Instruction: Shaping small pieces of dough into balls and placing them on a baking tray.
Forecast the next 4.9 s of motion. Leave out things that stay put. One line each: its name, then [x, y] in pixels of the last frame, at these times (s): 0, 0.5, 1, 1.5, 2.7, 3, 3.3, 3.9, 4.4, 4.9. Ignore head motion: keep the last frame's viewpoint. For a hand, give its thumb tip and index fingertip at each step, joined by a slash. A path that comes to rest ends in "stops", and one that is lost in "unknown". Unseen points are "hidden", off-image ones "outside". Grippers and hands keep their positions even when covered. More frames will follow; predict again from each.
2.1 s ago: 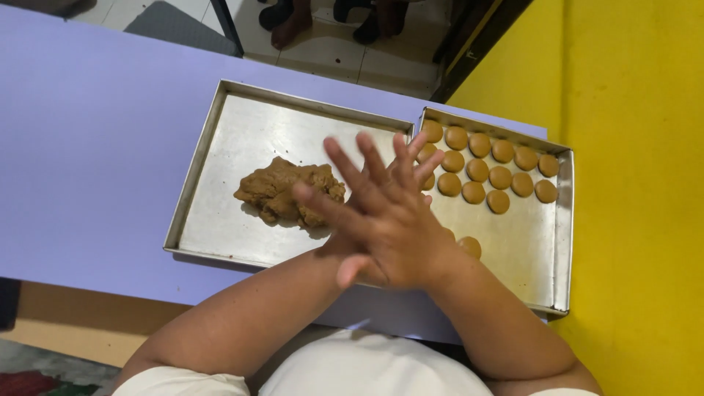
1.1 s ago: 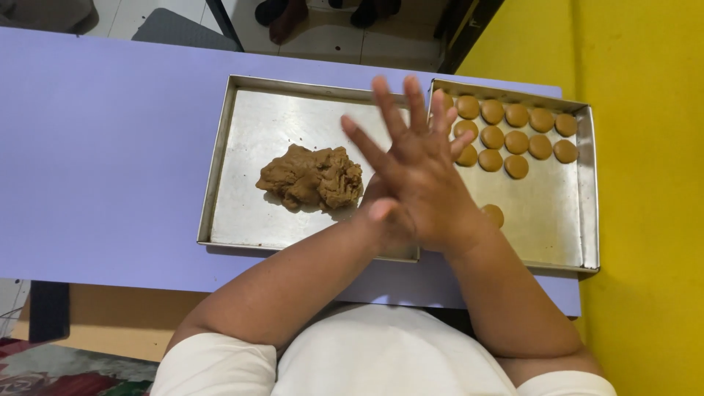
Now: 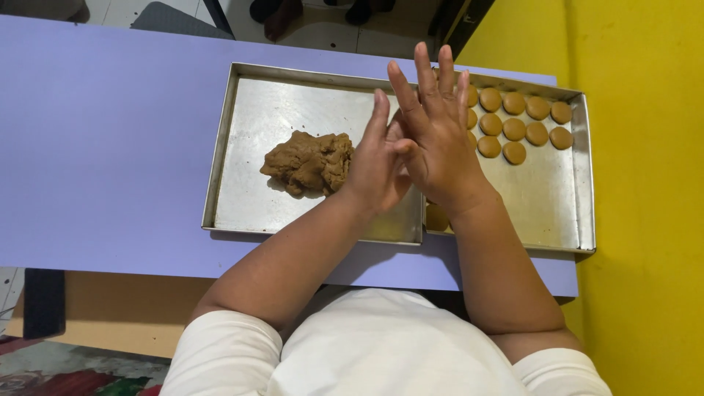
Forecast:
left hand: [379, 91]/[437, 82] [361, 92]/[427, 79] [364, 94]/[430, 81] [364, 95]/[428, 80] [353, 142]/[376, 77] [392, 129]/[426, 107] [341, 132]/[379, 83] [340, 137]/[376, 85] [328, 95]/[390, 59] [341, 94]/[410, 66]
right hand: [397, 149]/[387, 72] [395, 155]/[383, 76] [401, 155]/[389, 73] [394, 157]/[384, 73] [376, 179]/[363, 97] [398, 167]/[385, 79] [366, 197]/[343, 119] [366, 205]/[339, 121] [369, 195]/[350, 115] [388, 162]/[375, 85]

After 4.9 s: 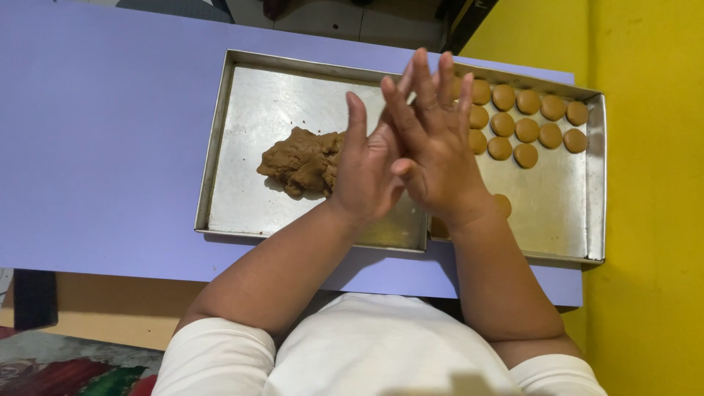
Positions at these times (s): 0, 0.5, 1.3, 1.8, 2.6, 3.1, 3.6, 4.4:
left hand: [348, 93]/[424, 63] [384, 104]/[440, 88] [354, 112]/[405, 66] [351, 96]/[418, 59] [357, 200]/[375, 125] [357, 207]/[360, 107] [423, 128]/[435, 86] [414, 129]/[443, 99]
right hand: [398, 172]/[386, 84] [405, 161]/[394, 72] [382, 191]/[368, 104] [389, 182]/[380, 98] [390, 181]/[376, 98] [385, 180]/[375, 97] [372, 210]/[343, 128] [400, 179]/[383, 100]

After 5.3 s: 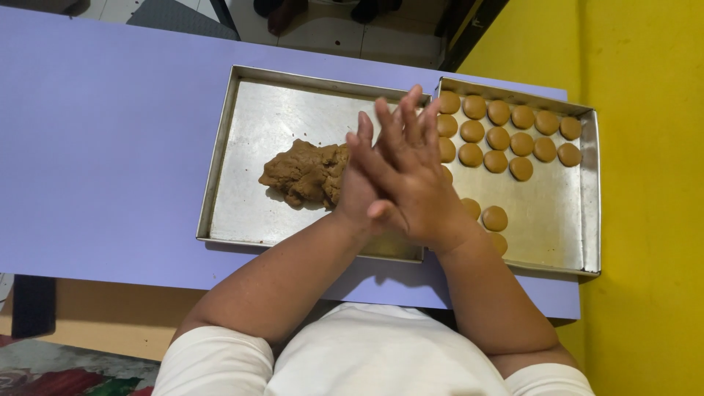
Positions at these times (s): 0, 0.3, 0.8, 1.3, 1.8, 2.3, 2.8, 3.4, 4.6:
left hand: [371, 125]/[430, 91] [405, 138]/[436, 130] [396, 137]/[424, 116] [364, 108]/[414, 86] [362, 109]/[408, 86] [403, 127]/[411, 90] [389, 120]/[397, 81] [390, 118]/[418, 93] [411, 154]/[445, 121]
right hand: [377, 196]/[360, 119] [401, 185]/[394, 106] [391, 191]/[377, 116] [420, 148]/[425, 142] [391, 176]/[396, 155] [396, 176]/[396, 167] [427, 153]/[428, 142] [391, 174]/[386, 162] [383, 203]/[357, 129]

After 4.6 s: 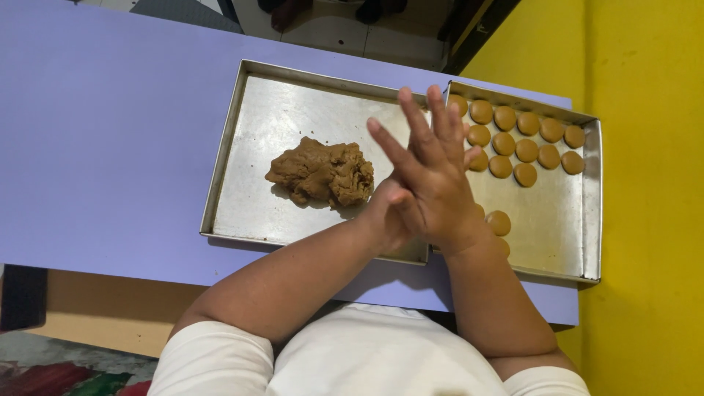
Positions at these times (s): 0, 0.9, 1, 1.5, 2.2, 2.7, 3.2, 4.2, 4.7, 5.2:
left hand: [424, 156]/[456, 124] [375, 127]/[433, 86] [401, 181]/[438, 116] [369, 116]/[427, 89] [405, 132]/[452, 114] [358, 158]/[399, 114] [365, 119]/[434, 94] [392, 124]/[439, 109] [421, 150]/[446, 123] [429, 158]/[442, 128]
right hand: [396, 204]/[371, 128] [379, 235]/[350, 150] [393, 219]/[370, 133] [372, 240]/[341, 160] [372, 252]/[335, 176] [392, 187]/[387, 113] [385, 203]/[369, 130] [409, 178]/[399, 104] [390, 197]/[376, 121] [394, 199]/[380, 120]

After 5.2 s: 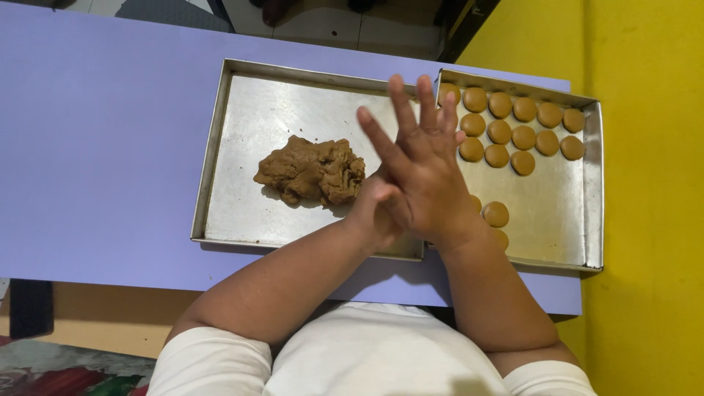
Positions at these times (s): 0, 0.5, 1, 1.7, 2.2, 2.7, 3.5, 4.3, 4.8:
left hand: [416, 152]/[431, 119] [360, 203]/[363, 139] [337, 208]/[339, 141] [401, 136]/[431, 111] [399, 142]/[429, 112] [378, 120]/[439, 106] [376, 125]/[447, 114] [385, 130]/[447, 116] [383, 137]/[452, 130]
right hand: [378, 198]/[362, 116] [375, 199]/[355, 118] [363, 216]/[334, 142] [380, 201]/[356, 119] [378, 195]/[359, 116] [444, 153]/[421, 78] [427, 164]/[400, 86] [403, 173]/[392, 96] [410, 190]/[386, 111]

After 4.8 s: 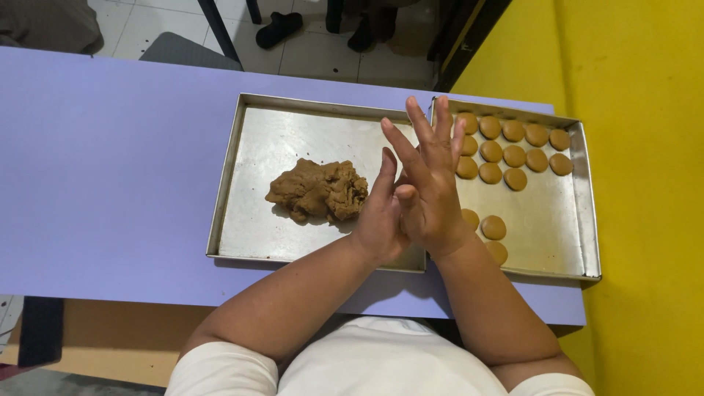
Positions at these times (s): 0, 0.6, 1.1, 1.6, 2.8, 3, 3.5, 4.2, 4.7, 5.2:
small brown dough ball: hidden [403, 213] [388, 179] [379, 178] [385, 186] [383, 186] [382, 184] stops
left hand: [384, 149]/[446, 142] [380, 136]/[440, 124] [350, 120]/[401, 101] [342, 119]/[393, 96] [349, 122]/[410, 100] [347, 121]/[409, 99] [346, 120]/[408, 99] [344, 120]/[405, 98] [342, 121]/[403, 98] [331, 120]/[397, 91]
right hand: [409, 190]/[385, 124] [407, 176]/[388, 111] [426, 157]/[406, 103] [435, 164]/[413, 116] [415, 169]/[398, 122] [415, 164]/[402, 122] [407, 159]/[394, 125] [402, 161]/[387, 132] [403, 162]/[388, 134] [392, 165]/[393, 152]

